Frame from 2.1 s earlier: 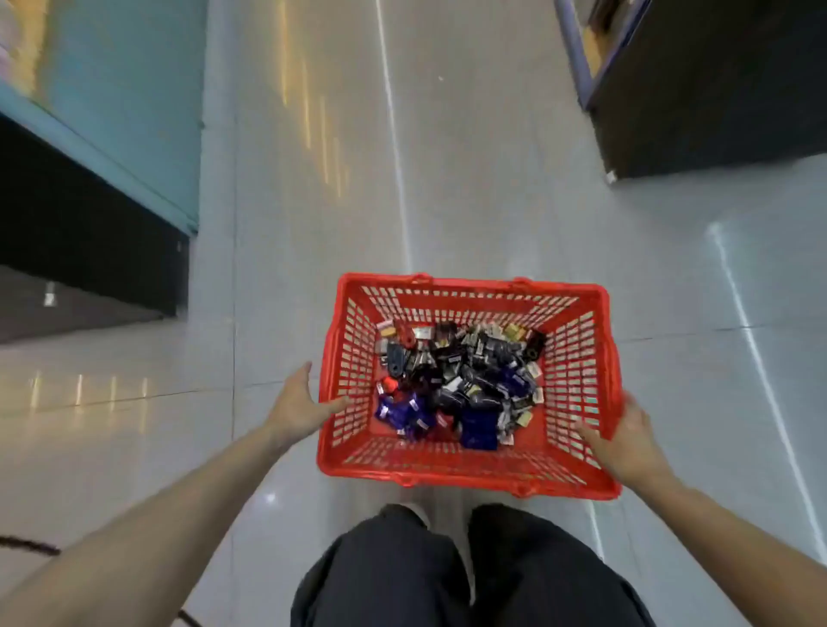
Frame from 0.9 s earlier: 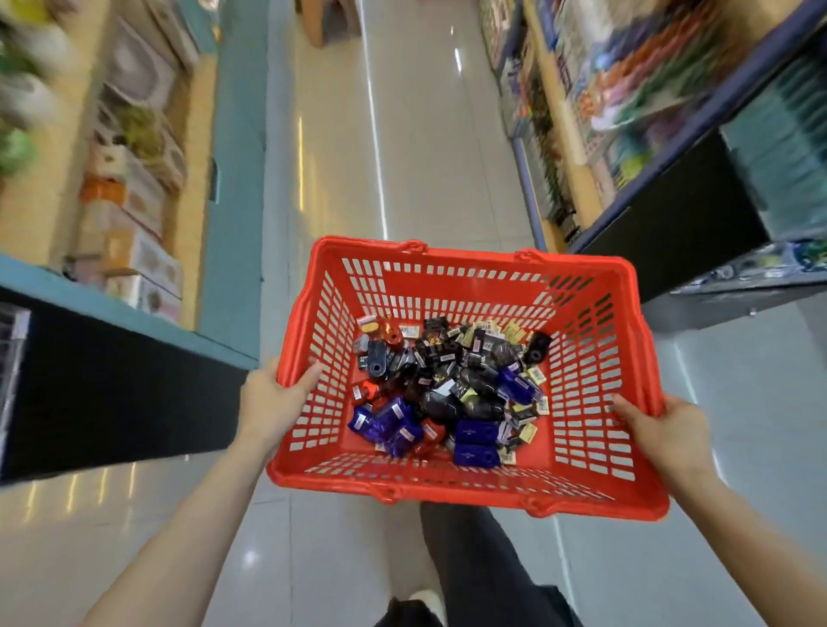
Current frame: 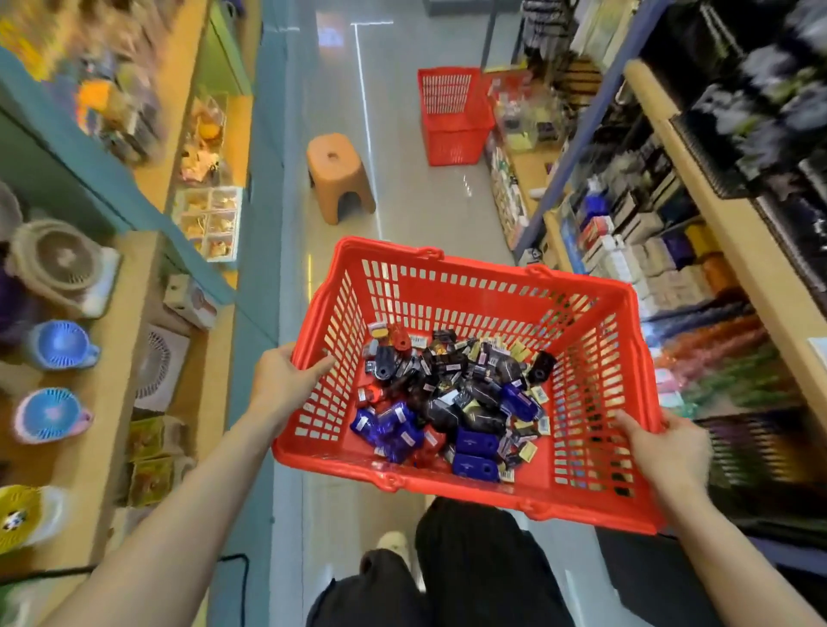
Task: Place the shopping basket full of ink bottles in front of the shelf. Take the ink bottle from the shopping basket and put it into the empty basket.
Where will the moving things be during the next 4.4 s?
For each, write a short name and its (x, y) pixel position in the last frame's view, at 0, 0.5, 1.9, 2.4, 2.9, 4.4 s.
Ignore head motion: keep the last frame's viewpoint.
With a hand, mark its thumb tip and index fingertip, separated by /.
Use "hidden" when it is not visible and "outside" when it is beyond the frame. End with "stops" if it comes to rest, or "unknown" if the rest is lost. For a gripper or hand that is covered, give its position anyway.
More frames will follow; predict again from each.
red shopping basket full of small items: (468, 385) (452, 144) (478, 26) (469, 79) (459, 162) (462, 180)
left hand: (336, 352)/(322, 347) (354, 115)/(349, 116) outside (465, 42)/(468, 38) (456, 126)/(457, 126) (449, 120)/(453, 124)
right hand: (614, 412)/(630, 421) (558, 160)/(563, 169) (493, 69)/(499, 75) (471, 107)/(473, 123) (459, 188)/(462, 201) (450, 152)/(453, 157)

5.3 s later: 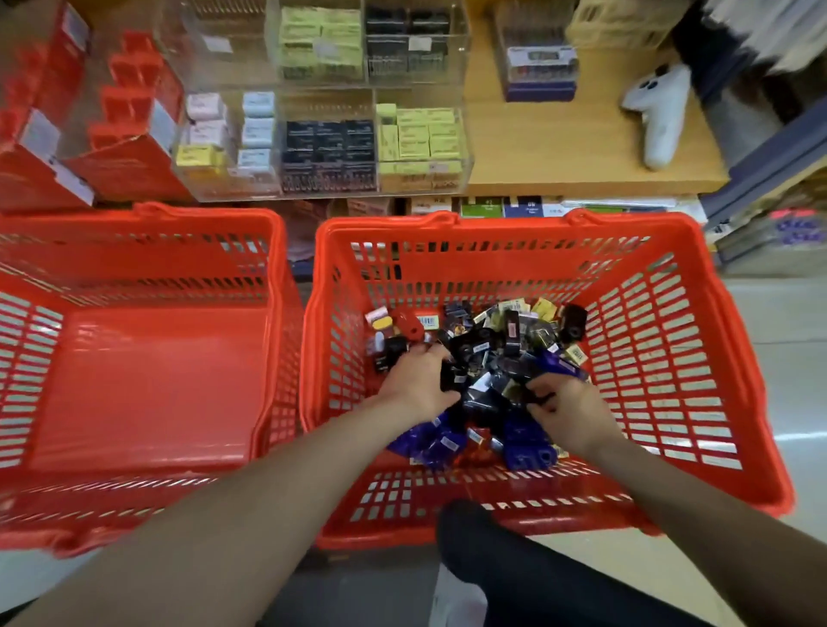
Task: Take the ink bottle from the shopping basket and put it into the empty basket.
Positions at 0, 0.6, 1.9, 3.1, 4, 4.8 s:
bunch of two dark ink bottles and a blue one: (446, 375) (449, 361) (438, 373) (418, 395) outside (166, 386)
bunch of one blue and one black ink bottle: (532, 392) (527, 373) (549, 388) (522, 388) (187, 285) (260, 387)
left hand: (458, 391)/(446, 354) (463, 362)/(451, 342) (447, 401)/(429, 356) (441, 438)/(418, 389) (64, 307)/(28, 299) (197, 395)/(177, 386)
right hand: (529, 405)/(527, 385) (514, 377)/(522, 347) (557, 401)/(538, 381) (513, 375)/(523, 374) (166, 245)/(160, 256) (250, 367)/(262, 372)

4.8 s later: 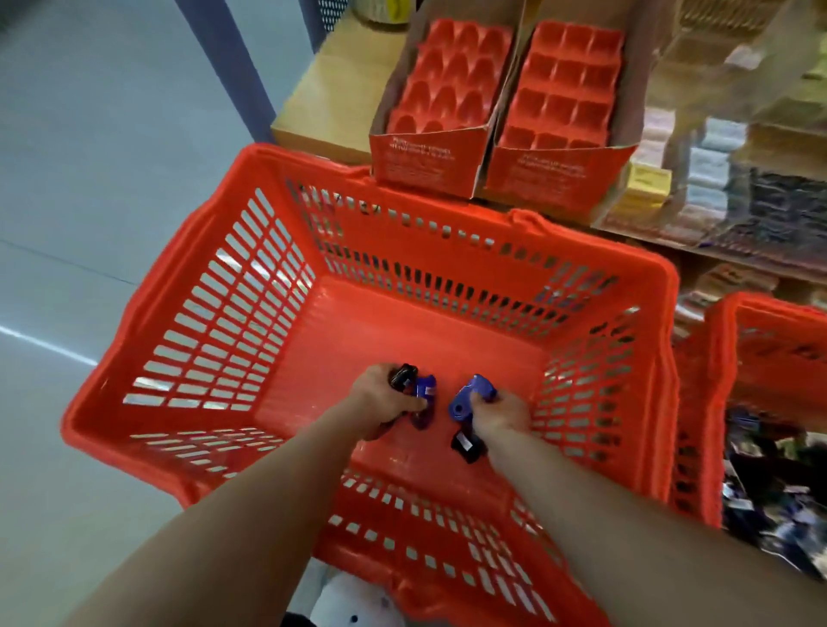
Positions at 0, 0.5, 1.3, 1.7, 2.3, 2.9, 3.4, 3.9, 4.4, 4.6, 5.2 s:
bunch of black and red ink bottles: hidden hidden (681, 442) (678, 436) (722, 419) (685, 419) outside (390, 400) (385, 435) (384, 448) (384, 448)
bunch of dark gray and black ink bottles: hidden hidden outside (795, 483) outside outside outside (466, 449) (447, 461) (453, 463) (453, 463)
left hand: (423, 406)/(406, 389) (487, 357)/(509, 343) (737, 528)/(697, 437) (696, 483)/(699, 428) (731, 432)/(732, 402) (677, 430)/(707, 406) outside (423, 424)/(411, 404) (402, 453)/(402, 420) (439, 401)/(449, 391) outside/(760, 526)
right hand: (471, 393)/(475, 400) (586, 360)/(557, 357) outside/(825, 475) (775, 497)/(763, 445) outside outside outside (440, 460)/(457, 452) (463, 465)/(457, 421) (565, 446)/(540, 424) outside

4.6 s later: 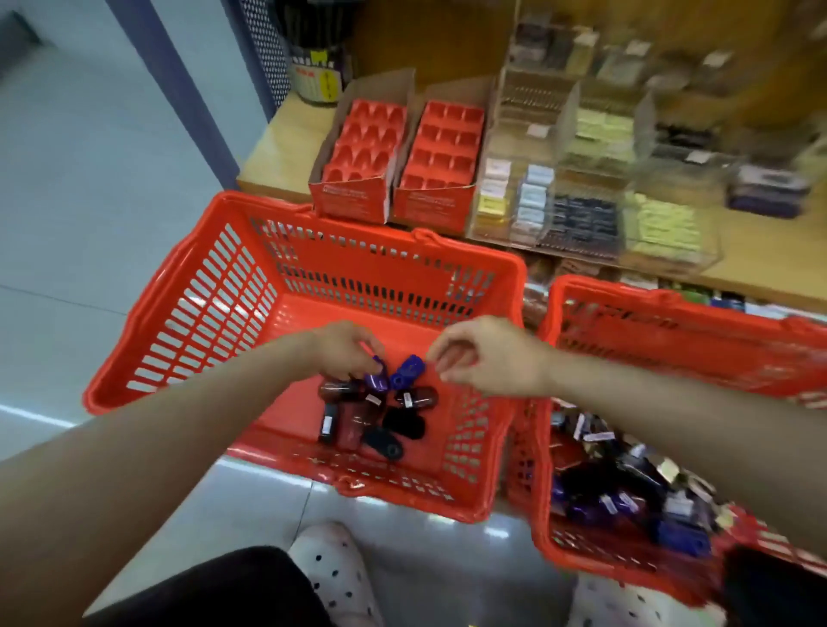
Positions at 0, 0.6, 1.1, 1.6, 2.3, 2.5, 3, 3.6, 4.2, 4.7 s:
bunch of blue and red ink bottles: hidden (608, 481) (564, 466) (566, 445) (565, 461) (569, 461) (606, 428) (627, 404) (410, 352) (365, 388)
bunch of blue, red and black ink bottles: hidden (717, 544) (682, 534) (675, 477) (632, 484) (642, 471) (608, 486) (678, 457) (526, 361) (416, 409)
left hand: (374, 370)/(381, 364) (630, 510)/(617, 445) (584, 495)/(607, 451) (579, 465)/(570, 424) (536, 469)/(556, 428) (546, 467)/(557, 426) (623, 459)/(591, 415) (667, 434)/(634, 401) (453, 378)/(430, 343) (388, 420)/(366, 393)
right hand: (451, 380)/(434, 369) (731, 508)/(718, 493) (691, 546)/(674, 506) (668, 483)/(663, 471) (633, 490)/(616, 461) (651, 481)/(632, 452) (617, 508)/(604, 477) (670, 470)/(670, 467) (501, 357)/(501, 354) (401, 413)/(415, 418)

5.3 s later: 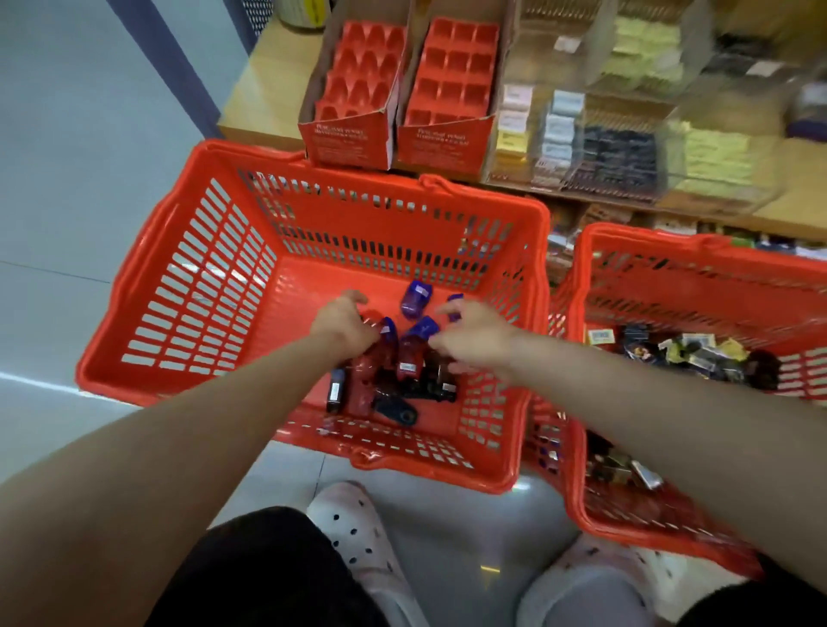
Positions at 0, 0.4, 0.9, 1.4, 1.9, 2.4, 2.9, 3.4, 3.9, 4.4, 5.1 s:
bunch of purple-blue ink bottles: (576, 463) (576, 463) (610, 423) (644, 383) (650, 359) (638, 358) (639, 357) (704, 347) (737, 376) (747, 322) (351, 345)
bunch of black ink bottles: hidden (763, 368) (763, 368) (763, 368) (763, 368) (763, 368) (760, 368) (760, 397) (738, 396) outside (423, 362)
left hand: (378, 332)/(369, 305) (655, 310)/(678, 309) (556, 466)/(566, 423) (652, 399)/(630, 380) (665, 380)/(644, 360) (656, 381)/(630, 361) (654, 386)/(630, 360) (724, 381)/(682, 338) (721, 383)/(726, 369) (764, 345)/(729, 321) (374, 353)/(362, 340)
right hand: (434, 340)/(426, 324) (770, 320)/(744, 320) (745, 455)/(731, 445) (777, 435)/(775, 408) (742, 390)/(756, 378) (730, 403)/(731, 363) (758, 365)/(772, 355) (768, 408)/(772, 371) (729, 407)/(740, 382) (815, 378)/(800, 356) (416, 379)/(426, 359)

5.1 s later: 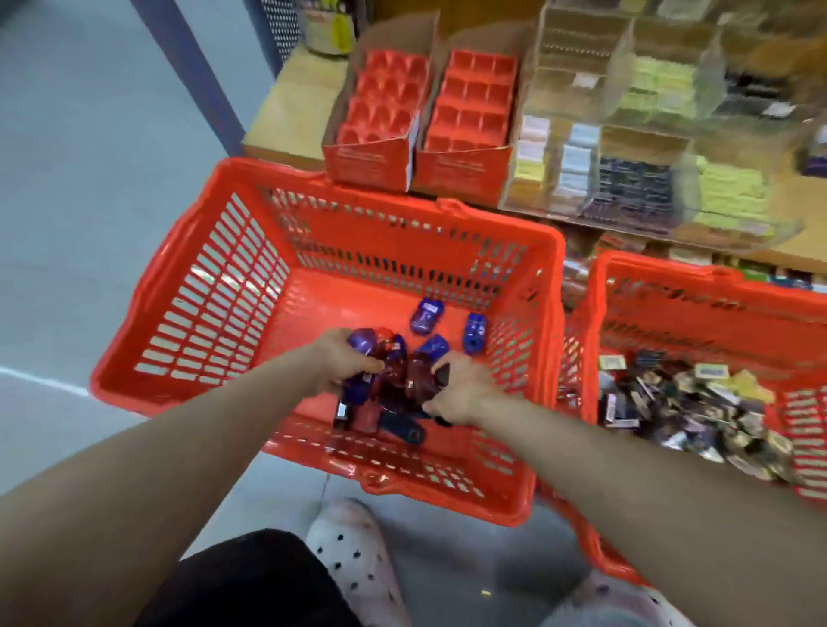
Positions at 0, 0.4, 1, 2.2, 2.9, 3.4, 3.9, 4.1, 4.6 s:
bunch of purple-blue ink bottles: (360, 362) (371, 393) hidden (358, 392) stops
bunch of black ink bottles: (430, 381) (413, 401) hidden hidden hidden hidden (428, 420) stops
black ink bottle: hidden hidden hidden (587, 399) (616, 409) (680, 355) (403, 358) (339, 347) (361, 369)
left hand: (382, 372)/(371, 358) (384, 408)/(376, 374) (695, 429)/(699, 424) (604, 402)/(578, 385) (636, 428)/(626, 424) (714, 369)/(702, 372) (427, 370)/(420, 357) (364, 376)/(342, 343) (370, 383)/(359, 368)
right hand: (423, 400)/(433, 379) (421, 408)/(415, 385) (789, 433)/(764, 424) (669, 500)/(638, 444) (695, 496)/(724, 436) outside (687, 376)/(662, 373) (484, 367)/(469, 365) (425, 415)/(436, 402)

